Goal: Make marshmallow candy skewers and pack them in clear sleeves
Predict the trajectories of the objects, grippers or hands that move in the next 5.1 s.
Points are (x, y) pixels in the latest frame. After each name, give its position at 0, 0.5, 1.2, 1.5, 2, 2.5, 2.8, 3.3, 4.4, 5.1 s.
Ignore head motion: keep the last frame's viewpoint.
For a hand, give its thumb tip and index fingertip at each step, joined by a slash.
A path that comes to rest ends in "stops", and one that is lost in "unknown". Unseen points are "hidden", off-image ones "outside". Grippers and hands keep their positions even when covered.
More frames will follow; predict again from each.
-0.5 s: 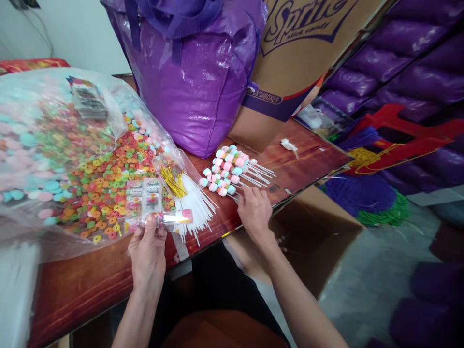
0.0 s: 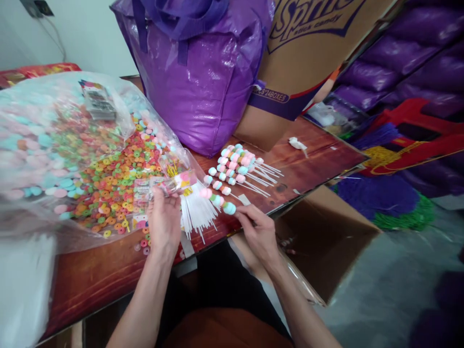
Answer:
clear printed candy sleeve: (170, 186) (182, 201) (155, 208) (155, 211) (156, 217) (159, 217) (158, 218) (161, 216) (168, 217) (155, 212)
pastel marshmallow skewer: (220, 201) (193, 231) (203, 223) (202, 219) (198, 225) (196, 226) (190, 228) (182, 224) (171, 218) (157, 214)
left hand: (156, 183)/(166, 193) (168, 195)/(172, 223) (143, 202)/(146, 207) (144, 205)/(146, 208) (145, 208)/(149, 211) (148, 210)/(154, 212) (151, 210)/(155, 209) (163, 214)/(167, 213) (171, 218)/(176, 217) (168, 217)/(177, 217)
right hand: (238, 212)/(232, 215) (213, 235)/(207, 244) (218, 233)/(215, 239) (221, 228)/(217, 232) (220, 231)/(215, 235) (217, 231)/(214, 238) (212, 234)/(212, 244) (205, 233)/(204, 244) (182, 230)/(188, 239) (168, 231)/(175, 241)

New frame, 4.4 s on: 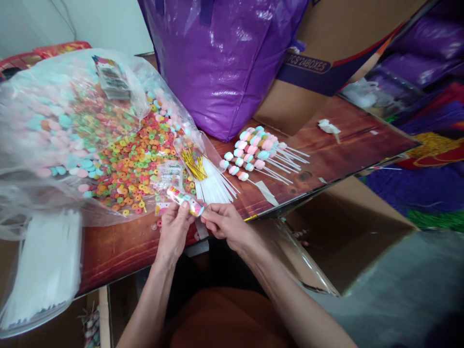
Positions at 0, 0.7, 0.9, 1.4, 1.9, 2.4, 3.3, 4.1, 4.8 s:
clear printed candy sleeve: (184, 199) (172, 194) (175, 195) (154, 193) (158, 188) (166, 184) (174, 183) (193, 184) (202, 188)
pastel marshmallow skewer: (187, 201) (174, 196) (176, 196) (154, 193) (158, 191) (166, 187) (174, 186) (193, 187) (202, 191)
gold twist tie: hidden hidden hidden hidden hidden hidden (204, 158) (197, 208) (200, 213)
left hand: (188, 201)/(192, 200) (185, 199)/(194, 200) (189, 201)/(197, 202) (173, 210)/(181, 211) (166, 205)/(164, 215) (168, 205)/(170, 212) (178, 202)/(171, 204) (190, 205)/(185, 213) (199, 209)/(196, 212)
right hand: (199, 212)/(204, 222) (186, 213)/(191, 223) (192, 217)/(199, 229) (178, 207)/(184, 227) (203, 168)/(201, 170) (199, 168)/(200, 167) (209, 162)/(205, 167) (199, 205)/(200, 212) (206, 209)/(210, 219)

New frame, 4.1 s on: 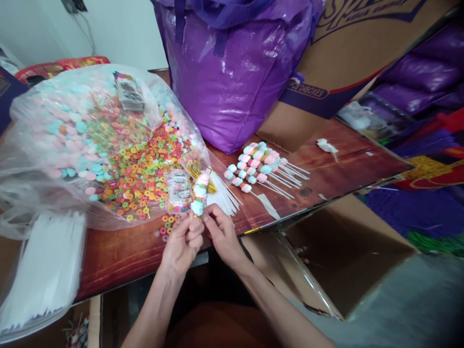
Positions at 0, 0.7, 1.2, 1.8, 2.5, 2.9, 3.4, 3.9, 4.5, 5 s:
clear printed candy sleeve: (200, 192) (209, 197) (209, 199) (204, 195) (209, 246) (210, 208) (290, 235) hidden hidden hidden
pastel marshmallow skewer: (199, 195) (208, 200) (208, 202) (203, 197) (210, 243) (211, 211) (292, 235) hidden hidden hidden
gold twist tie: (202, 217) (206, 221) (208, 220) (203, 217) (213, 225) (219, 234) hidden hidden hidden hidden
clear printed candy sleeve: hidden hidden hidden hidden hidden hidden (179, 202) (195, 215) (202, 216) (201, 218)
left hand: (197, 213)/(190, 221) (206, 218)/(201, 220) stops
right hand: (205, 214)/(205, 221) (211, 218)/(215, 228) (212, 213)/(217, 223) (211, 221)/(204, 220) (217, 223)/(218, 233) (224, 242)/(219, 250) (308, 230)/(298, 226) (209, 213)/(210, 215) (223, 213)/(226, 226) (221, 216)/(232, 231)

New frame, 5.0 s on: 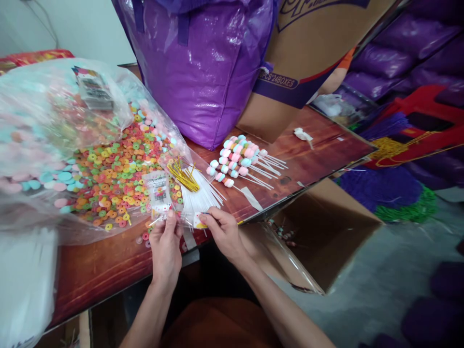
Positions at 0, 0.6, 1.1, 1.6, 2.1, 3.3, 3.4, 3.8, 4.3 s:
clear printed candy sleeve: (181, 219) (185, 217) (173, 210) (169, 210) (171, 217) (169, 216) (167, 215) (152, 209) (131, 201)
pastel marshmallow skewer: (220, 176) (220, 176) (224, 176) (214, 218) (200, 226) (171, 216) (169, 216) (152, 208) (134, 204)
left hand: (176, 211)/(174, 220) (173, 210)/(168, 216) (157, 206)/(161, 212) (151, 206)/(156, 209) (158, 210)/(163, 213) (172, 212)/(177, 213) (174, 213)/(181, 213) (172, 218)/(176, 215) (143, 220)/(146, 216)
right hand: (201, 215)/(214, 229) (212, 205)/(219, 223) (243, 188)/(239, 191) (241, 227)/(234, 230) (225, 232)/(219, 239) (202, 236)/(202, 250) (196, 236)/(198, 249) (176, 228)/(177, 233) (188, 188)/(187, 196)

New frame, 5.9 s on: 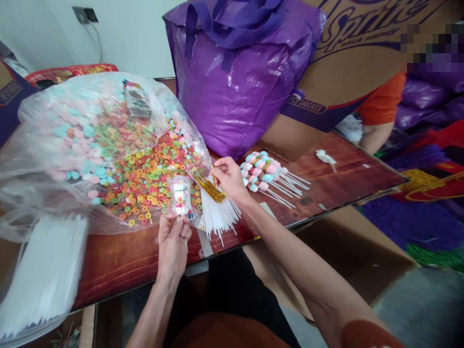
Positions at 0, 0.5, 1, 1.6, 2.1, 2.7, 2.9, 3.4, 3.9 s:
clear printed candy sleeve: (180, 196) (197, 195) (204, 202) (213, 206) (208, 204) (226, 245) (220, 222) (322, 248) hidden
pastel marshmallow skewer: (180, 199) (197, 198) (203, 205) (212, 209) (208, 207) (226, 245) (221, 226) (321, 248) hidden
gold twist tie: (212, 172) (201, 214) (202, 225) (207, 228) (207, 223) (225, 232) (223, 241) (312, 257) hidden
clear printed candy sleeve: hidden hidden hidden hidden hidden hidden hidden (176, 195) (163, 190)
left hand: (186, 217)/(176, 218) (199, 219)/(192, 218) (202, 220)/(196, 230) (207, 227)/(208, 228) (212, 225)/(206, 226) (204, 222)/(222, 242) (217, 234)/(223, 249) (188, 207)/(180, 201) (168, 201)/(167, 200)
right hand: (212, 168)/(212, 164) (203, 214)/(202, 218) (207, 223)/(208, 228) (210, 226)/(209, 229) (216, 232)/(206, 228) (233, 232)/(231, 245) (234, 242)/(229, 251) (306, 252)/(305, 257) (280, 238)/(277, 235)

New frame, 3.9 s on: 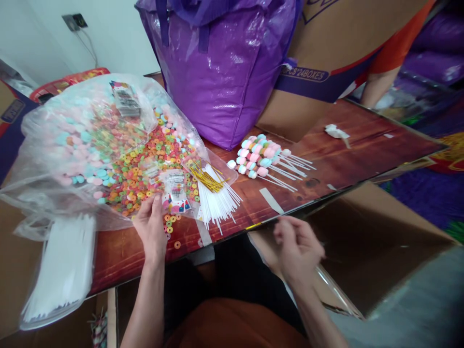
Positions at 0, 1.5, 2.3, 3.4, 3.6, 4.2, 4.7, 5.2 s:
clear printed candy sleeve: (157, 186) (193, 202) (182, 199) (181, 206) stops
pastel marshmallow skewer: hidden (258, 157) (223, 203) (208, 215) (205, 215) (199, 216) (200, 216) (191, 215)
left hand: (161, 196)/(162, 195) (184, 199)/(181, 205) (171, 201)/(175, 202) (177, 202)/(180, 206) (181, 203)/(182, 204) (185, 204)/(186, 204) (180, 202)/(187, 205) (193, 209)/(195, 209)
right hand: (279, 223)/(277, 220) (259, 165)/(256, 176) (250, 211)/(244, 213) (231, 222)/(225, 228) (228, 223)/(222, 229) (217, 224)/(218, 236) (221, 222)/(219, 233) (212, 226)/(208, 235)

